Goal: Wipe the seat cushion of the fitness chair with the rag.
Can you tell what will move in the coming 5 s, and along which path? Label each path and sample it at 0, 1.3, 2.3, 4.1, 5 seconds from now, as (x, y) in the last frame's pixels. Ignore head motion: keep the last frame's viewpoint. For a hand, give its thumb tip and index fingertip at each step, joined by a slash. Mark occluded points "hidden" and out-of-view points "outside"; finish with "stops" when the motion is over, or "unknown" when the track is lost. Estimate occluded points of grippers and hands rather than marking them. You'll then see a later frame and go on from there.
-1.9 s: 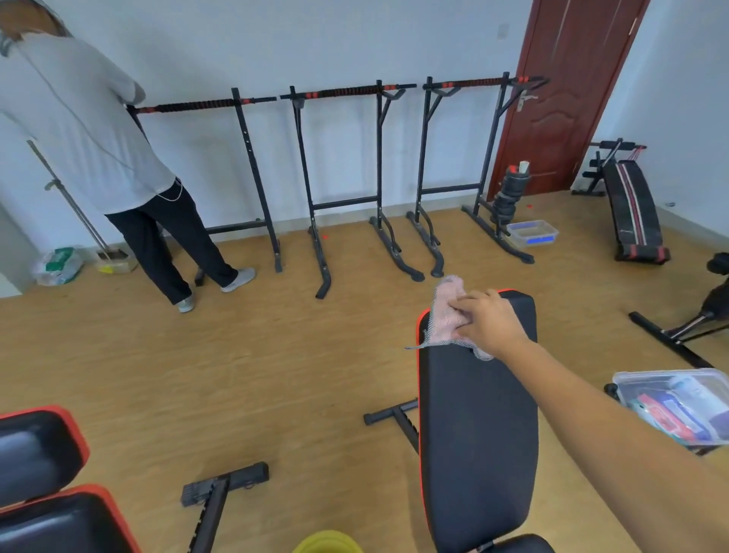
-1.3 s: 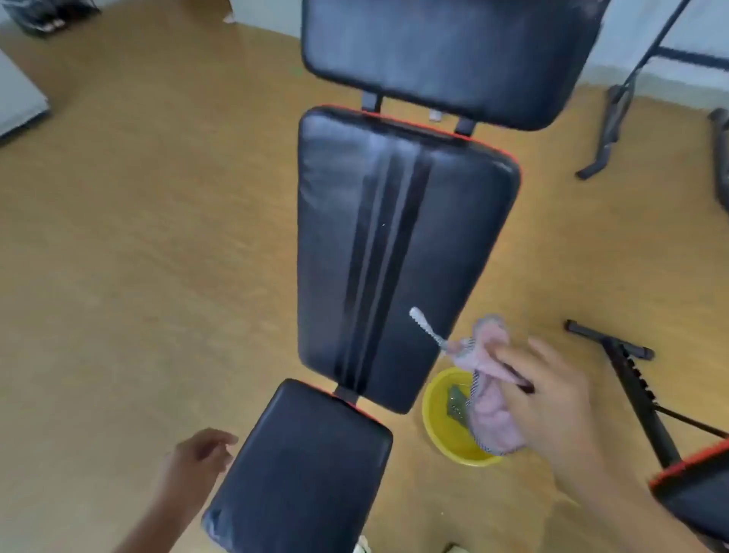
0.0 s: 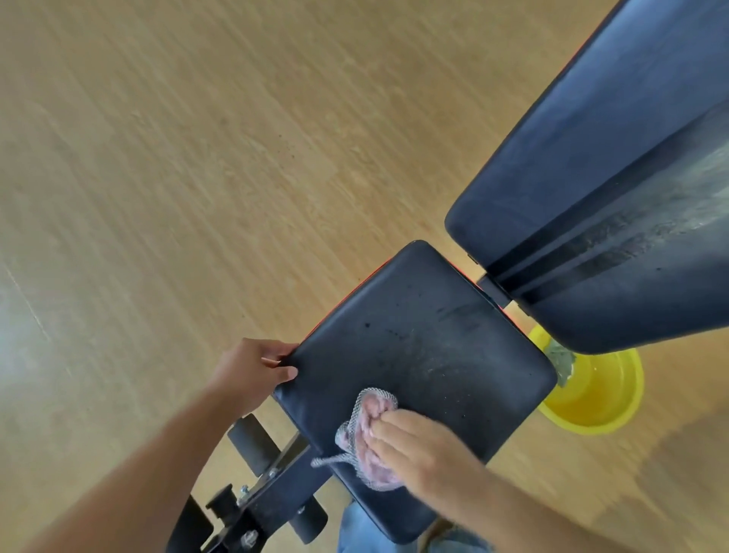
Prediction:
pink rag with checkered trim: (369, 439) (314, 424) (330, 346) (534, 377) (507, 404)
left hand: (290, 376)/(306, 355) (289, 371)/(299, 349) (277, 355)/(284, 355) (304, 365)/(286, 356) (306, 366)/(289, 354)
right hand: (373, 422)/(368, 437) (324, 408)/(322, 420) (344, 333)/(338, 346) (536, 375)/(529, 381) (521, 406)/(509, 412)

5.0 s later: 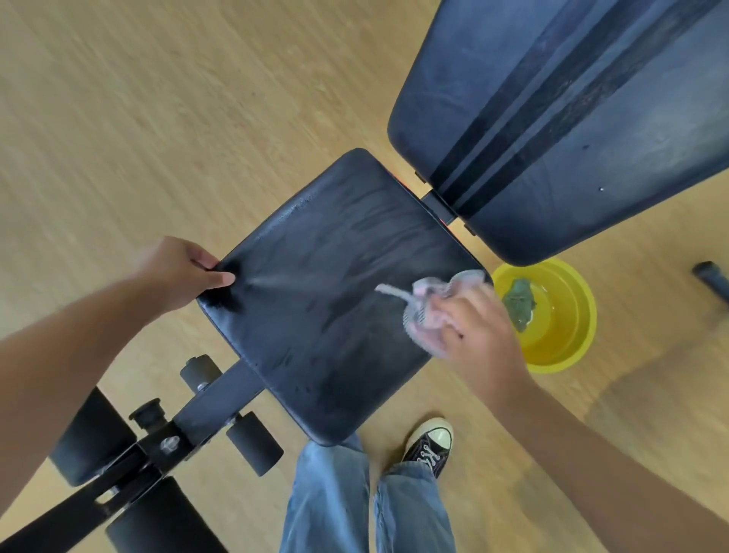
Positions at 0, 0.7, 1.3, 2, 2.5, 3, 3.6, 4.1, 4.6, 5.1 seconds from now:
pink rag with checkered trim: (439, 310) (276, 403) (272, 353) (240, 347) (251, 297) (338, 201) (245, 336) (298, 339) (425, 295) (393, 260)
left hand: (236, 277)/(219, 268) (234, 277)/(214, 268) (234, 273)/(214, 274) (198, 271)/(217, 274) (183, 258)/(213, 272) (222, 268)/(218, 278) (226, 282)/(221, 277) (230, 280)/(225, 274) stops
right hand: (451, 310)/(442, 319) (300, 394)/(287, 409) (287, 348)/(269, 347) (252, 345)/(249, 357) (274, 289)/(262, 300) (356, 203)/(345, 209) (259, 317)/(255, 338) (308, 317)/(317, 326) (468, 278)/(467, 282) (405, 256)/(391, 248)

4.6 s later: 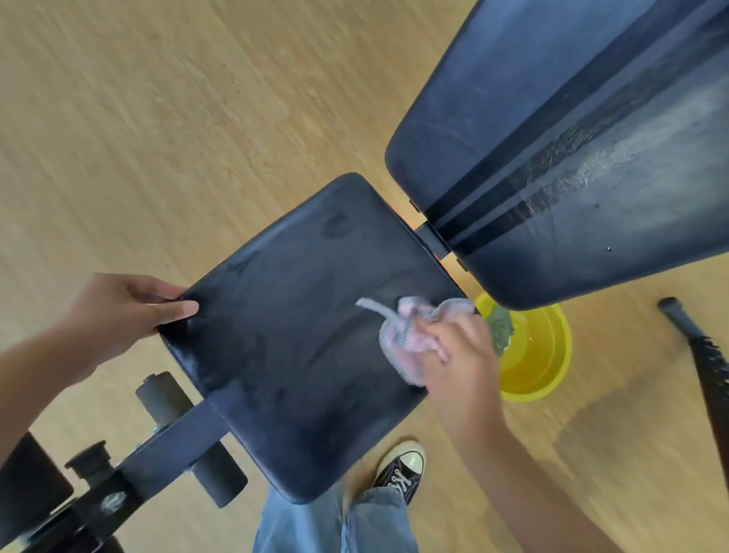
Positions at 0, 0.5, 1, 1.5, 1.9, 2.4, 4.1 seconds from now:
pink rag with checkered trim: (416, 336) (386, 301) (289, 217) (201, 291) (369, 202) (328, 191) (467, 339)
left hand: (198, 309)/(194, 298) (203, 309)/(194, 302) (198, 308)/(186, 299) (195, 313)/(176, 301) (203, 317)/(185, 301) (198, 315)/(195, 301) (170, 312)/(182, 298)
right hand: (462, 322)/(460, 327) (399, 299)/(384, 286) (289, 201)/(311, 212) (213, 278)/(214, 293) (383, 196)/(379, 201) (371, 207)/(350, 204) (477, 331)/(486, 383)

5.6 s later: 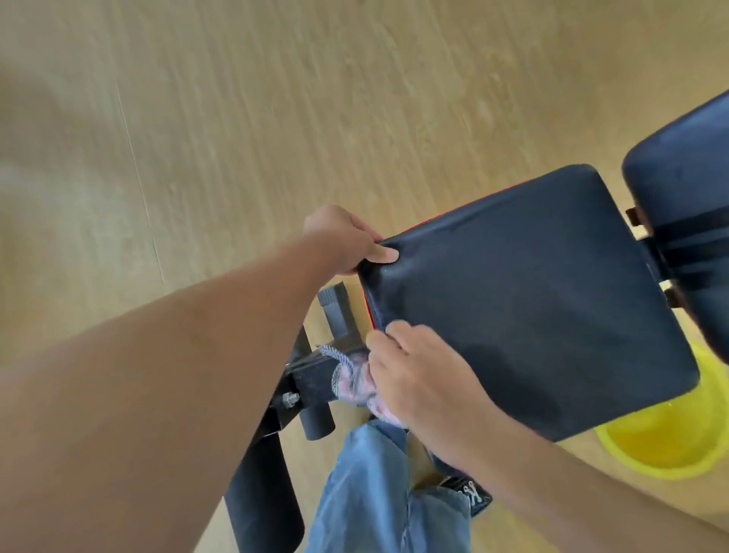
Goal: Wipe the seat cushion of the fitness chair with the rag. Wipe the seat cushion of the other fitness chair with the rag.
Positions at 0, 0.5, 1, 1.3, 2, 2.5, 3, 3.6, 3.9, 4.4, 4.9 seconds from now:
pink rag with checkered trim: (360, 385) (353, 333) (327, 277) (392, 338) (366, 321) (449, 336) (544, 361) (643, 306) (481, 472) (495, 417) outside
left hand: (394, 253)/(383, 246) (398, 252)/(376, 248) (379, 237)/(372, 246) (388, 239)/(365, 252) (377, 193)/(380, 243) (367, 239)/(374, 244) (400, 250)/(371, 254) (401, 254)/(378, 256) (399, 255)/(377, 256) unknown
right hand: (403, 378)/(395, 386) (386, 300)/(372, 325) (354, 276)/(329, 278) (418, 324)/(409, 331) (402, 325)/(387, 325) (490, 329)/(468, 326) (581, 361)/(557, 358) (663, 326)/(651, 323) (517, 468)/(511, 487) (500, 450)/(516, 441) outside

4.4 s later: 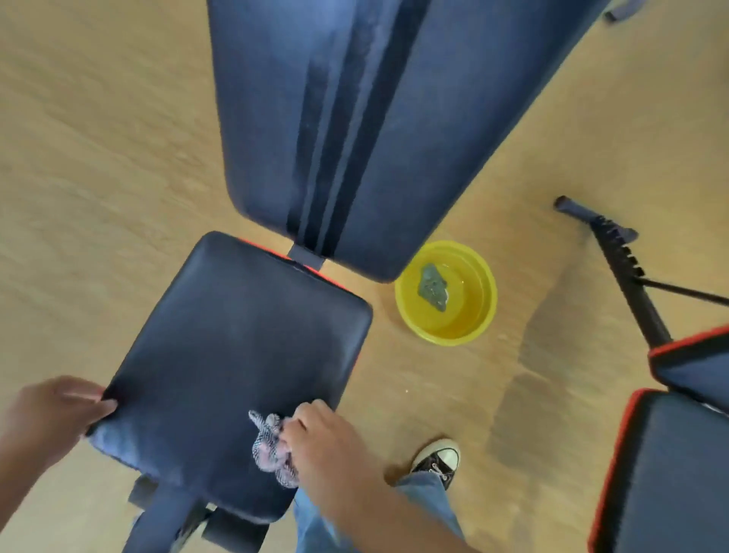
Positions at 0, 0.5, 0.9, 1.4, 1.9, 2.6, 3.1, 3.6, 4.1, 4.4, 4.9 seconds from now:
pink rag with checkered trim: (273, 449) (673, 478) outside (713, 504) (713, 462) outside (663, 434) (682, 430) (667, 468) outside outside
right hand: (296, 465)/(294, 453) (694, 483)/(685, 486) outside (703, 531)/(709, 520) (708, 484)/(715, 477) outside (663, 464)/(652, 451) (679, 480)/(673, 463) (679, 508)/(658, 480) outside outside

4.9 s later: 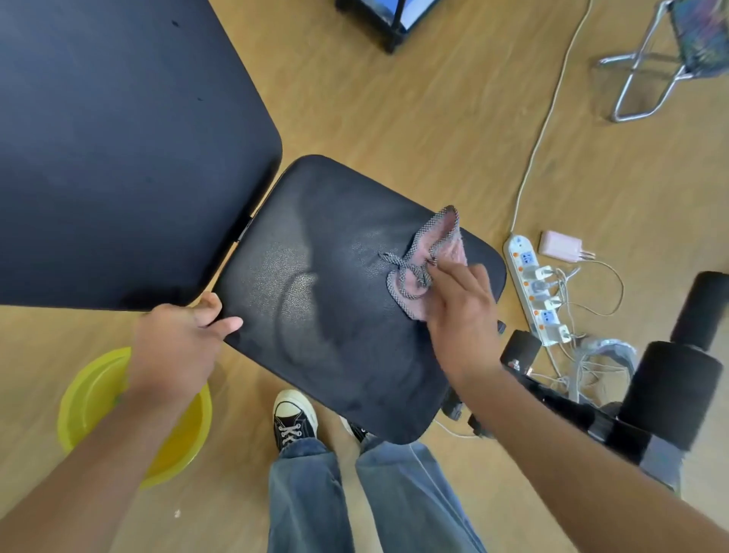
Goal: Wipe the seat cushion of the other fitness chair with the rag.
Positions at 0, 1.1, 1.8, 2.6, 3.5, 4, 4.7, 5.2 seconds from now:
pink rag with checkered trim: (426, 265) (268, 301) (312, 170) (481, 266) (330, 413) (254, 356) (322, 405) (428, 403)
left hand: (237, 315)/(225, 302) (233, 323)/(208, 301) (238, 316)/(204, 293) (236, 317)/(209, 313) (243, 317)/(214, 298) (224, 304)/(215, 319) (236, 301)/(192, 331) (235, 303)/(182, 321)
right hand: (445, 298)/(430, 277) (301, 327)/(282, 322) (328, 161)/(350, 166) (475, 258)/(523, 250) (343, 401)/(329, 410) (244, 354)/(238, 360) (321, 395)/(315, 415) (426, 386)/(431, 429)

